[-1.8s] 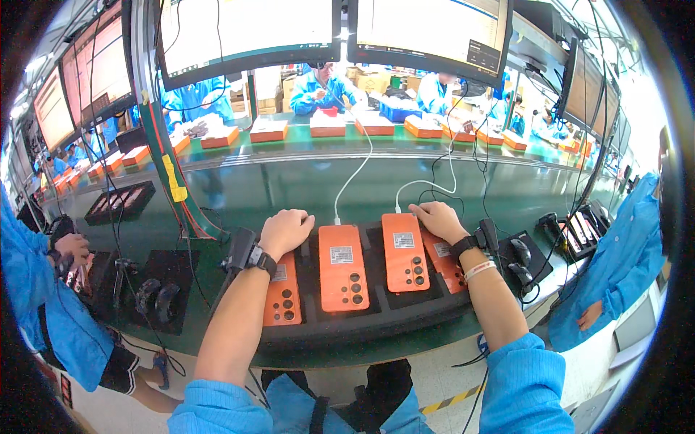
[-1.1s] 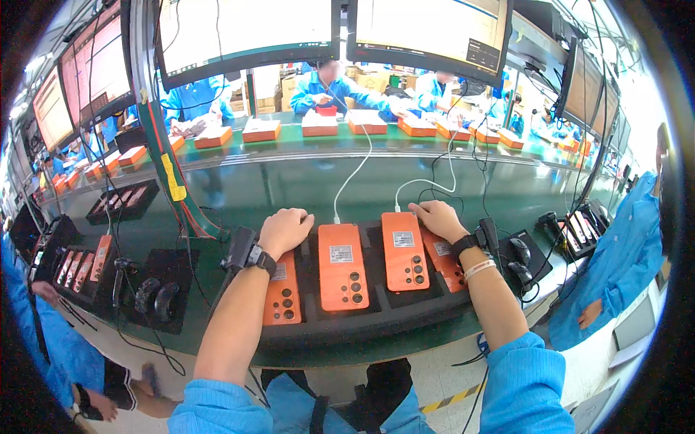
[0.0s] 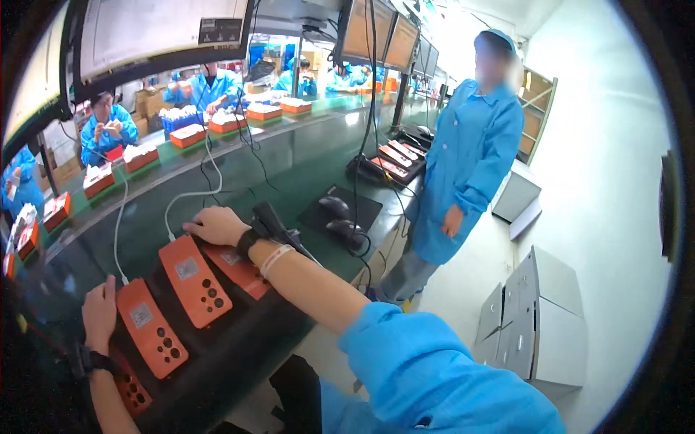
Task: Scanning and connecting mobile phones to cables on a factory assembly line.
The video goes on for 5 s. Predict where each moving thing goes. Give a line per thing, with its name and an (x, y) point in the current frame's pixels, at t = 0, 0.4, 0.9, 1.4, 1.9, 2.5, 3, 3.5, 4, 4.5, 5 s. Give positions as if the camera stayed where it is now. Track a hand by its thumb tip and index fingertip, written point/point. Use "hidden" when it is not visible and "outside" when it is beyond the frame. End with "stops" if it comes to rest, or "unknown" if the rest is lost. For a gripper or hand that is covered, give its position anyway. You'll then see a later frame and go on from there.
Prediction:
orange phone: (151, 327) (151, 327) (151, 327) (151, 327) (151, 327) (151, 327) (151, 327) (159, 321) (172, 329) (157, 336) (157, 336)
white cable: (121, 212) (121, 212) (121, 212) (121, 212) (121, 212) (121, 212) (116, 213) (119, 199) (109, 227) stops
right hand: (187, 228)/(201, 232) (187, 218)/(200, 223) (190, 225)/(204, 227) (194, 226)/(204, 228) (198, 227)/(206, 225) (174, 220)/(185, 221) (112, 270)/(126, 277) (114, 253)/(123, 257) (128, 280)/(154, 279) (146, 417)/(129, 396) outside

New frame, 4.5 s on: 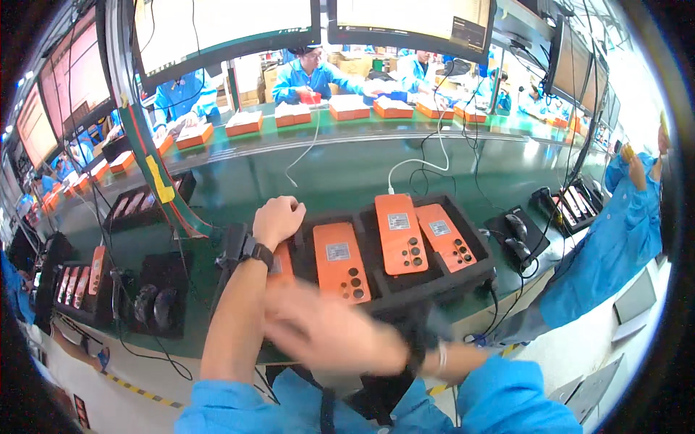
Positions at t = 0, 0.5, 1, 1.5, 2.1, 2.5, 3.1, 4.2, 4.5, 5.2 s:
black foam tray: (146, 201) (146, 201) (146, 201) (146, 201) (146, 201) (146, 201) (146, 201) (223, 178) (226, 180) (249, 170)
left hand: (302, 206)/(295, 210) (300, 205)/(294, 209) (300, 205)/(295, 208) (300, 204)/(295, 208) (302, 204)/(296, 207) (301, 205)/(293, 209) (289, 200)/(280, 206) (249, 202)/(239, 188) (252, 199)/(236, 185) (251, 173)/(244, 170)
right hand: (280, 326)/(275, 302) (266, 424)/(253, 373) (267, 427)/(249, 383) (269, 421)/(247, 387) (272, 421)/(244, 388) (276, 419)/(251, 390) (515, 318)/(521, 292) (406, 277)/(424, 243) (407, 283)/(424, 250) (388, 283)/(396, 265)

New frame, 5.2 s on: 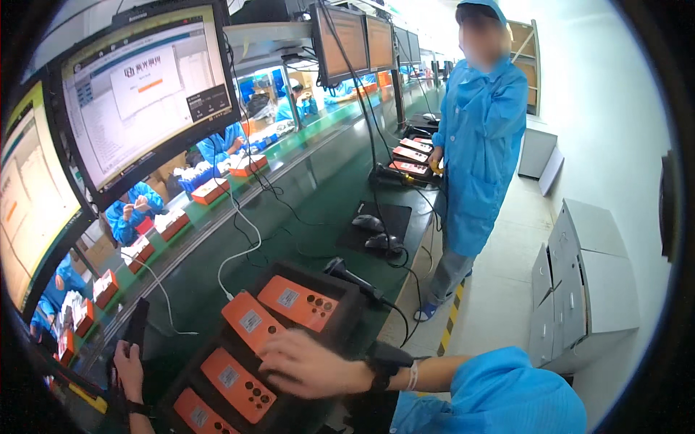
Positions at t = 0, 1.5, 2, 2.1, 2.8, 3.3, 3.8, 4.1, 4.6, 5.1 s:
black foam tray: (130, 347) (253, 345) (271, 355) (267, 359) stops
orange phone: hidden (157, 398) (212, 417) (210, 426) stops
orange phone: hidden (210, 373) (244, 377) (243, 390) stops
orange phone: hidden (285, 326) (278, 330) (271, 339) stops
orange phone: hidden (356, 272) (308, 283) (308, 292) stops
white cable: (165, 295) (165, 295) (165, 295) (165, 295) hidden hidden (180, 274) (132, 295) (145, 336) (148, 328)
left hand: (135, 345)/(129, 343) outside outside outside outside outside outside outside/(186, 433) outside outside
right hand: (273, 380)/(265, 365) (371, 259)/(327, 256) (283, 258)/(272, 245) (245, 293)/(239, 288) (369, 302)/(367, 279) (196, 318)/(201, 294) (200, 340)/(204, 327) (148, 334)/(160, 327) (194, 416)/(184, 383) (195, 413)/(185, 379)

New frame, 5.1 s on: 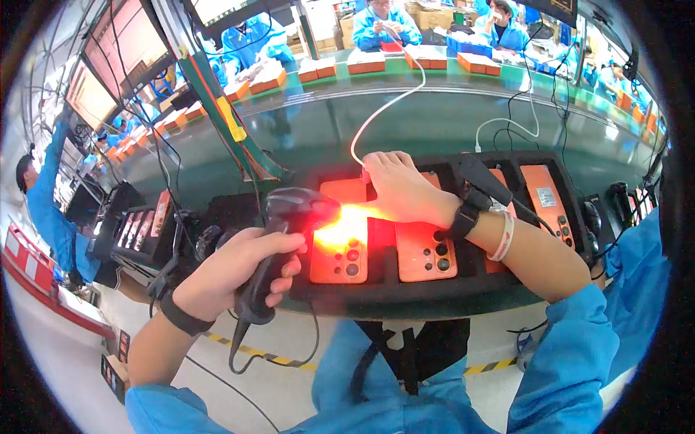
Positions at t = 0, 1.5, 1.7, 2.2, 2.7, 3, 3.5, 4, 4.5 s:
orange phone: (340, 231) (340, 231) (340, 231) (327, 232) (324, 239) (328, 257) (330, 219) (349, 191) (349, 191)
white cable: (386, 106) (396, 104) (381, 101) (406, 103) (364, 57) (338, 52) (352, 63) (388, 89) (388, 89)
black barcode scanner: (278, 237) hidden hidden hidden hidden hidden hidden hidden (304, 206)
left hand: (300, 238)/(302, 254) (338, 210)/(336, 197) (341, 203)/(336, 190) (332, 189)/(319, 183) (302, 178)/(299, 163) (296, 196)/(285, 178) (321, 162)/(305, 165) (429, 148)/(409, 128) (474, 171)/(456, 161)
right hand: (350, 211)/(372, 176) (357, 207)/(371, 187) (361, 196)/(372, 191) (360, 168)/(366, 166) (306, 152)/(317, 147) (293, 182)/(311, 170) (378, 133)/(397, 140) (471, 150)/(490, 154) (464, 139)/(476, 148)

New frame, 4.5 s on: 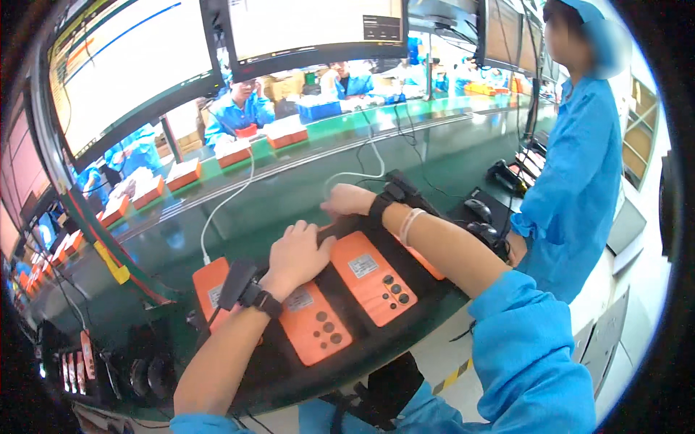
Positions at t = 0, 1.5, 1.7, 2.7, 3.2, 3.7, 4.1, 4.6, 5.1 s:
orange phone: (426, 258) (426, 258) (426, 258) (426, 258) (426, 258) (426, 258) (437, 231) (477, 226) (479, 225)
white cable: (369, 176) (454, 173) (454, 158) (440, 168) (432, 170) (436, 167) (435, 165) (467, 151) (482, 146)
black barcode scanner: hidden (478, 233) (495, 202) (461, 219) (477, 264) hidden hidden hidden hidden
left hand: (331, 240)/(314, 237) (152, 318)/(153, 288) (278, 221)/(271, 197) (414, 225)/(396, 193) (406, 226)/(381, 215) (401, 221)/(376, 218) (413, 204)/(395, 197) (473, 209)/(467, 200) (475, 215)/(468, 204)
right hand: (319, 210)/(334, 212) (465, 241)/(470, 230) (486, 203)/(482, 190) (458, 228)/(463, 209) (452, 228)/(447, 231) (454, 213)/(457, 219) (454, 187)/(445, 190) (467, 171)/(464, 179) (479, 184)/(476, 184)

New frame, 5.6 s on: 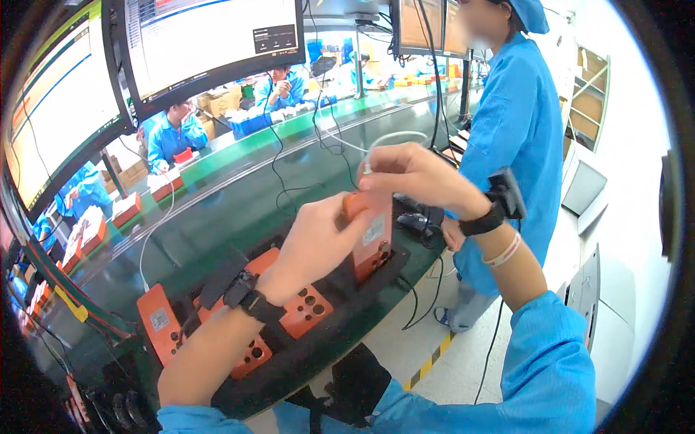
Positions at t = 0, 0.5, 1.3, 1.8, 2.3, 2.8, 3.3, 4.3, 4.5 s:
black foam tray: (277, 323) (277, 323) (277, 323) (257, 303) (244, 313) (241, 306) stops
orange phone: (237, 339) (237, 339) (237, 339) (231, 322) (228, 322) (217, 319) (212, 321) (209, 329) (209, 329)
orange phone: (293, 298) (293, 298) (293, 298) (278, 278) (262, 288) stops
orange phone: (371, 233) (326, 228) (324, 224) (314, 218) (303, 223) (307, 225) (307, 227) (293, 231) (293, 231)
white cable: (380, 139) (311, 158) stops
left hand: (368, 219)/(357, 207) (241, 264)/(226, 254) (218, 273)/(215, 260) (222, 267)/(221, 253) (169, 374)/(141, 354) (155, 370)/(142, 348) (155, 374)/(141, 344) (107, 279)/(110, 270) (199, 265)/(196, 258)
right hand: (364, 186)/(363, 181) (311, 205)/(315, 179) (366, 217)/(368, 197) (363, 225)/(360, 212) (371, 221)/(366, 209) (359, 241)/(357, 218) (354, 239)/(354, 219) (256, 184)/(255, 189) (220, 259)/(219, 246)

